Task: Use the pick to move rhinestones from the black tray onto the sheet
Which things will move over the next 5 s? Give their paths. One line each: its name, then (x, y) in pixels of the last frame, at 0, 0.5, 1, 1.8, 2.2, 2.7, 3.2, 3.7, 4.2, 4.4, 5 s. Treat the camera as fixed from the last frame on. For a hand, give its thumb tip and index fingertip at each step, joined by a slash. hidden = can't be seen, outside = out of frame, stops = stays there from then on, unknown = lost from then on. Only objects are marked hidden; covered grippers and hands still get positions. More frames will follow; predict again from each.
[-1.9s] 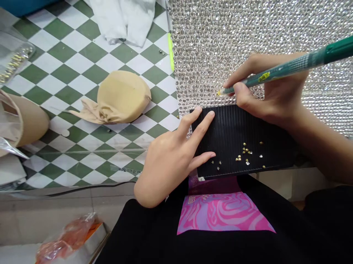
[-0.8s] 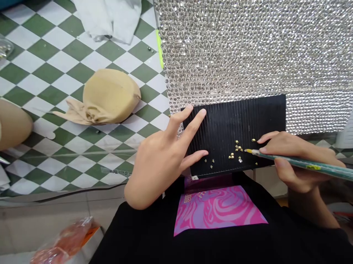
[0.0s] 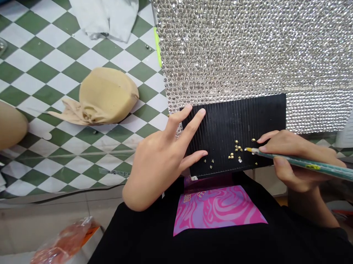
green wax pencil pick with yellow tip: (303, 163) (297, 79) (278, 70) (301, 162) (298, 164) (296, 164) (284, 81) (276, 74) (293, 135) (299, 157) (296, 161)
right hand: (269, 157)/(266, 152) (268, 79)/(254, 86) (226, 81)/(223, 92) (265, 155)/(257, 160) (260, 156)/(252, 159) (260, 157)/(253, 160) (251, 83)/(241, 89) (235, 82)/(227, 90) unknown

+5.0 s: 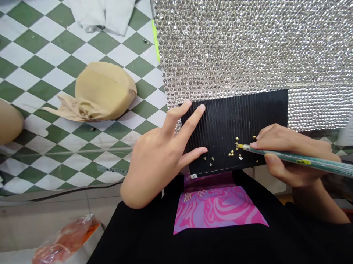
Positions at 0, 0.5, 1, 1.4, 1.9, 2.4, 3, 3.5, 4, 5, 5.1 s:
green wax pencil pick with yellow tip: (298, 158) (294, 162) (290, 112) (286, 67) (296, 76) (300, 157) (297, 158) (303, 150) (303, 60) (330, 160) (328, 165)

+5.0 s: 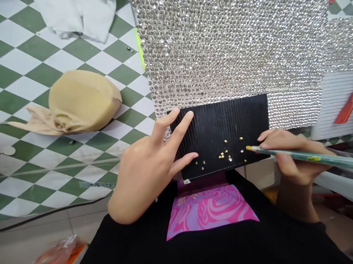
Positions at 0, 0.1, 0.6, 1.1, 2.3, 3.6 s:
green wax pencil pick with yellow tip: (303, 156) (303, 161) (310, 153) (298, 73) (306, 66) (347, 80)
small silver rhinestone: (242, 151) (242, 151) (250, 144) hidden hidden hidden
right hand: (272, 152)/(268, 145) (269, 157)/(264, 151) (278, 144)/(273, 142) (263, 74)/(252, 81) (273, 67)/(263, 71) (302, 79)/(292, 83)

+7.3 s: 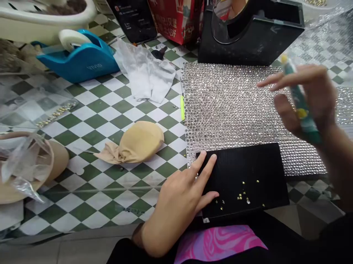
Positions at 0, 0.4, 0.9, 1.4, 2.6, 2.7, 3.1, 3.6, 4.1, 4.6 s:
green wax pencil pick with yellow tip: hidden (227, 97) (240, 89) (252, 97) (332, 196) (342, 209) (319, 231) (314, 249) (313, 248) (334, 202)
left hand: (214, 187)/(214, 158) (216, 190)/(215, 159) (215, 191)/(215, 160) (217, 188)/(215, 160) (208, 183)/(213, 156) stops

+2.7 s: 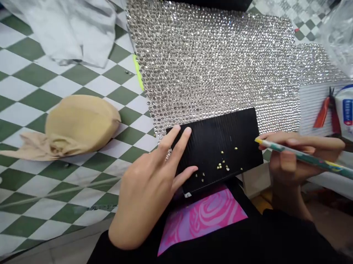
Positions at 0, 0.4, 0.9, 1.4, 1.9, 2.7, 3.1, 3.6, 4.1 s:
green wax pencil pick with yellow tip: (306, 158) (286, 181) (281, 196) (280, 196) (299, 153) (296, 101) (296, 101) (298, 101) (280, 180)
right hand: (273, 150)/(287, 142) (251, 169)/(256, 172) (244, 177)/(249, 182) (243, 175)/(248, 183) (295, 139)/(292, 145) (280, 94)/(275, 99) (278, 94)/(275, 100) (285, 94)/(281, 99) (249, 172)/(253, 177)

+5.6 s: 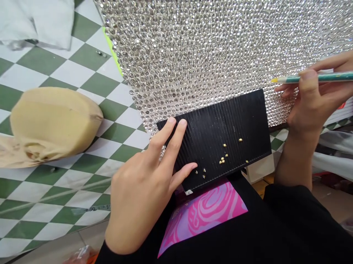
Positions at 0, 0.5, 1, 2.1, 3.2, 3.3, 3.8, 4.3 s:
green wax pencil pick with yellow tip: (314, 78) (326, 77) (320, 151) (292, 177) (309, 174) (308, 173) (292, 168) (314, 175)
right hand: (303, 71)/(312, 73) (314, 68)/(317, 68) (274, 149)/(287, 134) (251, 165)/(248, 167) (264, 163)/(259, 162) (264, 163)/(260, 160) (247, 157)/(253, 157) (263, 162)/(263, 160)

